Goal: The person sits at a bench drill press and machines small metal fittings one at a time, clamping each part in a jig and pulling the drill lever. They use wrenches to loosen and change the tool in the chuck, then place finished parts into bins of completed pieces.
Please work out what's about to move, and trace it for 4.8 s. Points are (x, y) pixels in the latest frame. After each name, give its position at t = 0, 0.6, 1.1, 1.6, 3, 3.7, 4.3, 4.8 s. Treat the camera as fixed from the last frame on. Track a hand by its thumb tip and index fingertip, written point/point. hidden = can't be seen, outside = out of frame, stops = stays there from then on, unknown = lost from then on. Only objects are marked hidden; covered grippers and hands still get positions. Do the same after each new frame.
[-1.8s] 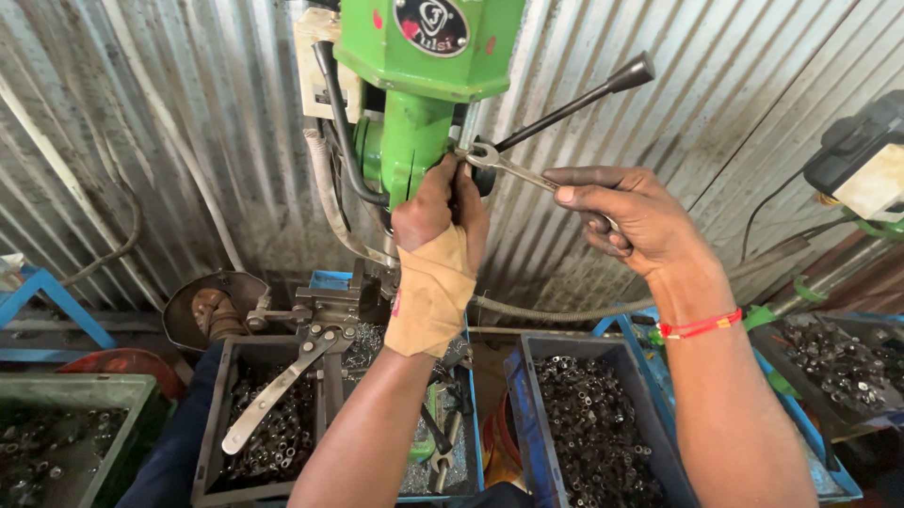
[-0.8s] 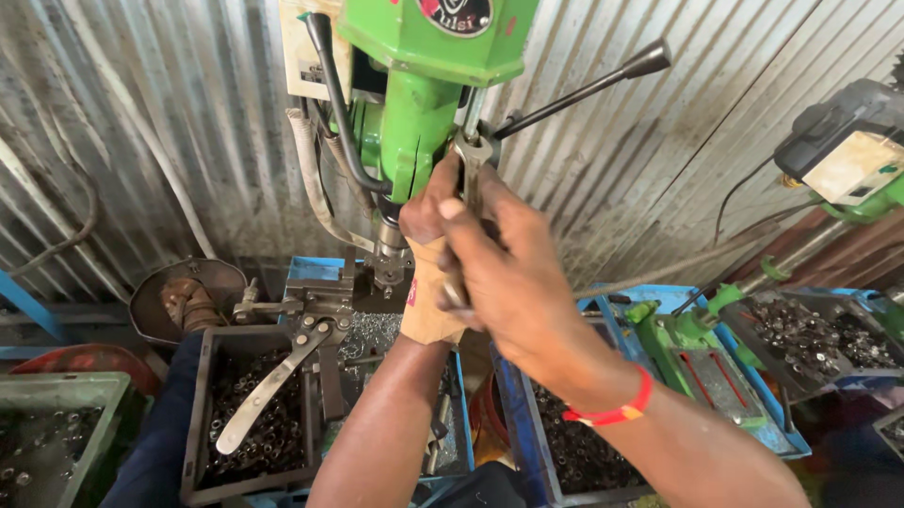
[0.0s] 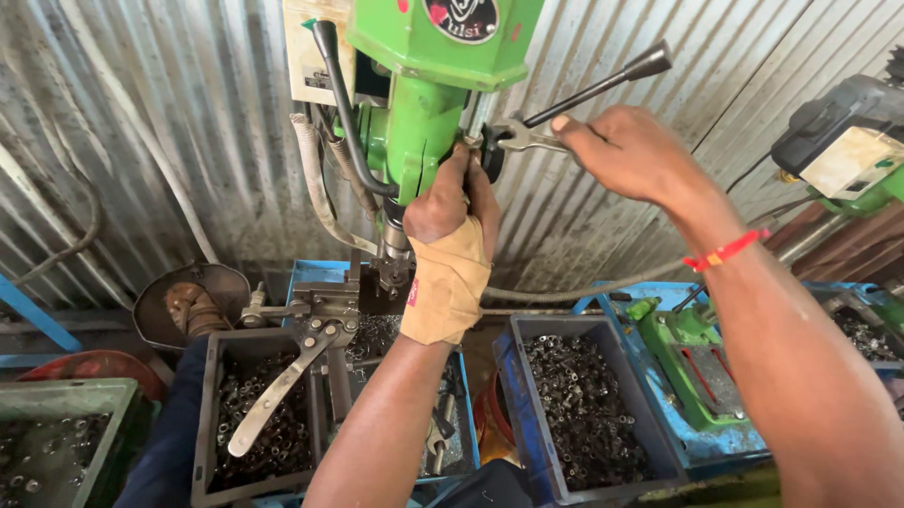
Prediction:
silver double open-ended wrench: (558, 143) (543, 140) (592, 164) (595, 207) (561, 174) (552, 200) (590, 159) (559, 178)
right hand: (559, 124)/(614, 170) (546, 124)/(574, 153) (598, 175)/(575, 189) (603, 207)/(587, 202) (564, 197)/(548, 146) (530, 197)/(535, 149) (587, 185)/(596, 161) (547, 167)/(545, 195)

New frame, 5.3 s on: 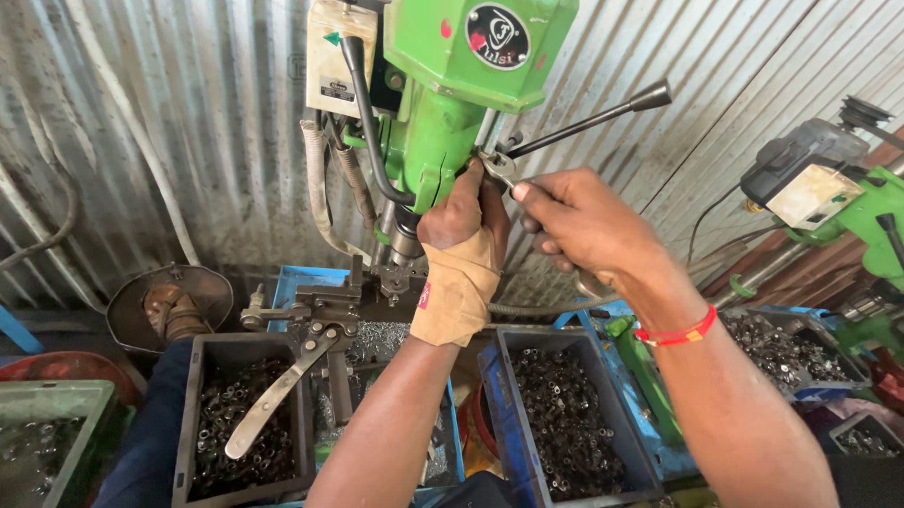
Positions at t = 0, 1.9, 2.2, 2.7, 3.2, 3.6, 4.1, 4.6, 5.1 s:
silver double open-ended wrench: (540, 220) hidden hidden hidden hidden hidden (460, 430) stops
short steel pipe: (438, 423) (438, 423) (438, 423) (438, 423) (438, 423) (454, 416) (542, 288) (573, 183) (589, 181)
right hand: (519, 190)/(526, 227) (416, 472)/(429, 471) (412, 478)/(429, 468) (420, 472)/(435, 466) (428, 455)/(443, 451) (461, 440)/(457, 420) (547, 296)/(540, 281) (578, 176)/(636, 187) (585, 172)/(633, 186)

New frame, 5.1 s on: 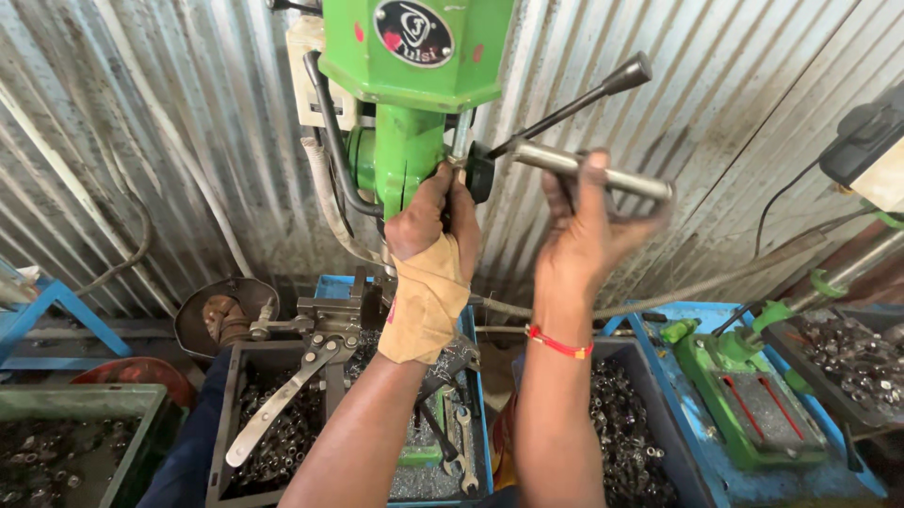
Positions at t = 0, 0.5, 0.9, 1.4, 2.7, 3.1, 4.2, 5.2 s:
short steel pipe: (593, 172) (595, 179) (553, 173) (612, 190) (600, 194) (610, 221) (539, 205) (560, 207)
left hand: (453, 177)/(452, 168) (453, 179)/(452, 170) (452, 176)/(452, 167) (452, 178)/(451, 169) (451, 178)/(450, 171) (452, 179)/(452, 175) (451, 177)/(453, 172) (461, 272)/(448, 234)
right hand: (580, 163)/(651, 174) (583, 168)/(657, 182) (584, 173)/(652, 188) (596, 184)/(664, 205) (598, 200)/(667, 216) (595, 215)/(700, 250) (559, 214)/(670, 261) (506, 199)/(525, 186)

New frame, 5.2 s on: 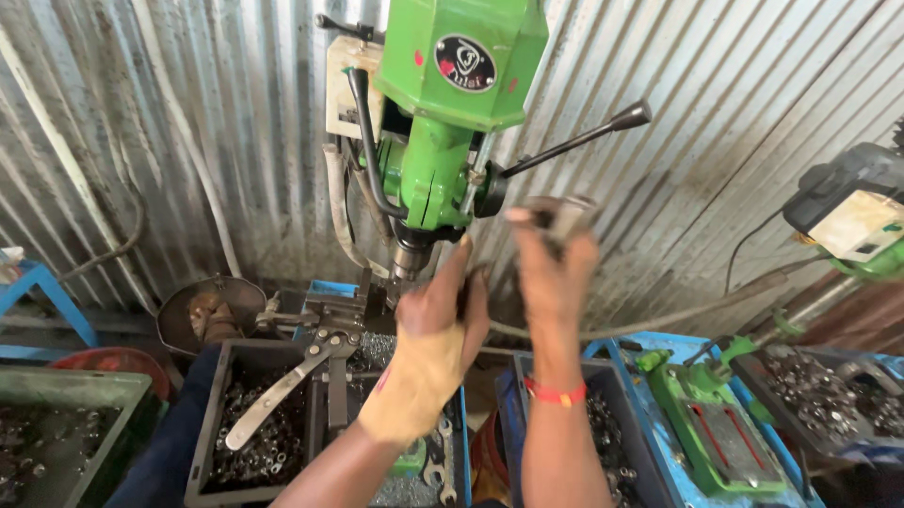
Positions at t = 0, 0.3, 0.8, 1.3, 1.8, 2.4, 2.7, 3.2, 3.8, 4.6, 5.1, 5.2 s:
short steel pipe: (562, 226) (509, 228) (512, 227) (513, 228) (522, 225) (520, 219) (518, 221) (522, 218) (519, 216) (522, 211) (530, 211) (530, 211)
small depth-stop nut: (476, 176) (479, 177) (481, 177) (482, 177) (483, 178) (482, 175) (483, 175) (484, 175) (487, 172) stops
left hand: (475, 274)/(468, 239) (407, 370)/(392, 337) (395, 375)/(379, 344) (407, 379)/(393, 350) (410, 381)/(397, 352) (414, 386)/(400, 355) (413, 385)/(399, 356) (416, 386)/(400, 358) (416, 392)/(401, 361) (418, 399)/(403, 367) (414, 405)/(398, 375) (417, 405)/(401, 376)
right hand: (516, 215)/(532, 205) (471, 186)/(496, 171) (474, 186)/(494, 175) (473, 187)/(496, 176) (477, 183)/(499, 171) (474, 182)/(498, 169) (478, 185)/(501, 166) (473, 185)/(504, 165) (478, 188)/(510, 163) (478, 182)/(501, 168) (486, 179)/(506, 173) (488, 179)/(509, 166)

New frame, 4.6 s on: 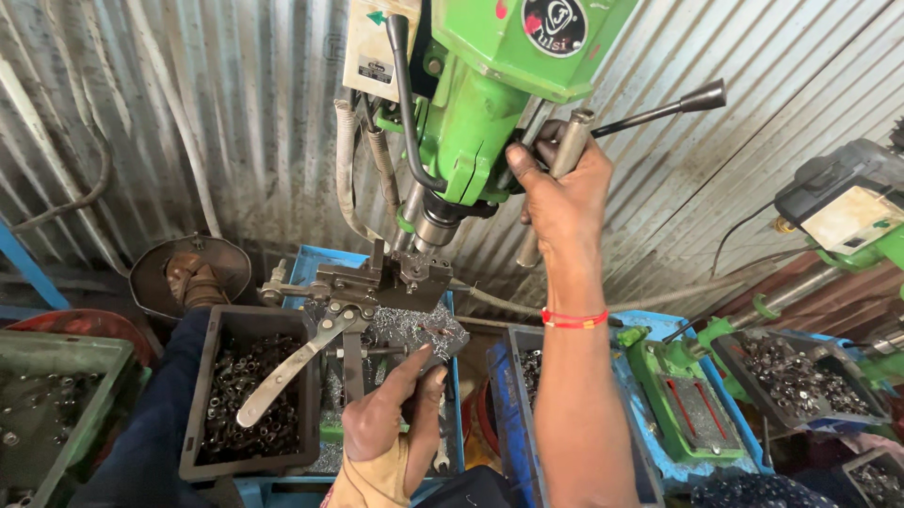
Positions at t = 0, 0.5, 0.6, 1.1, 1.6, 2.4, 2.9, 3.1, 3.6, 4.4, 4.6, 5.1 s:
short steel pipe: (555, 188) (562, 188) (562, 188) (560, 172) (559, 196) (574, 183) (572, 186) (571, 187) (563, 185) (565, 185) (573, 192) (566, 198)
left hand: (441, 379)/(426, 347) (435, 385)/(420, 354) (439, 384)/(423, 355) (440, 391)/(426, 361) (441, 383)/(430, 355) (485, 256)/(491, 241) (426, 10)/outside (414, 21)/(406, 4) (421, 207)/(409, 202) (489, 218)/(498, 214) stops
right hand: (511, 153)/(537, 139) (520, 151)/(538, 144) (521, 150)/(542, 137) (519, 150)/(542, 140) (521, 155)/(538, 139) (526, 142)/(540, 141) (526, 144)/(541, 147) (525, 144)/(538, 150) (521, 141)/(531, 155) (523, 138)/(533, 148) (530, 141)/(542, 153) (522, 145)/(531, 158)

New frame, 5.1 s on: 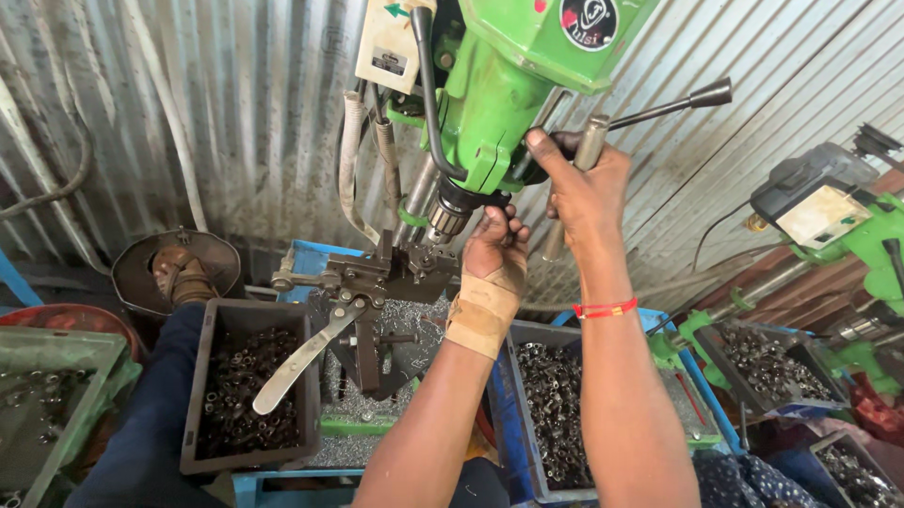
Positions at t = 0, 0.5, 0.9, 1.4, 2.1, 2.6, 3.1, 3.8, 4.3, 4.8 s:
short steel pipe: (575, 186) (573, 163) (568, 152) (578, 181) (572, 160) (580, 155) (577, 185) (584, 173) (589, 163) (594, 162)
right hand: (535, 136)/(541, 148) (537, 131)/(547, 162) (540, 134)/(551, 160) (541, 144)/(547, 158) (537, 137)/(551, 167) (537, 130)/(551, 160) (542, 139)/(541, 150) (558, 119)/(564, 105) (550, 115)/(565, 110) (555, 110)/(572, 99)

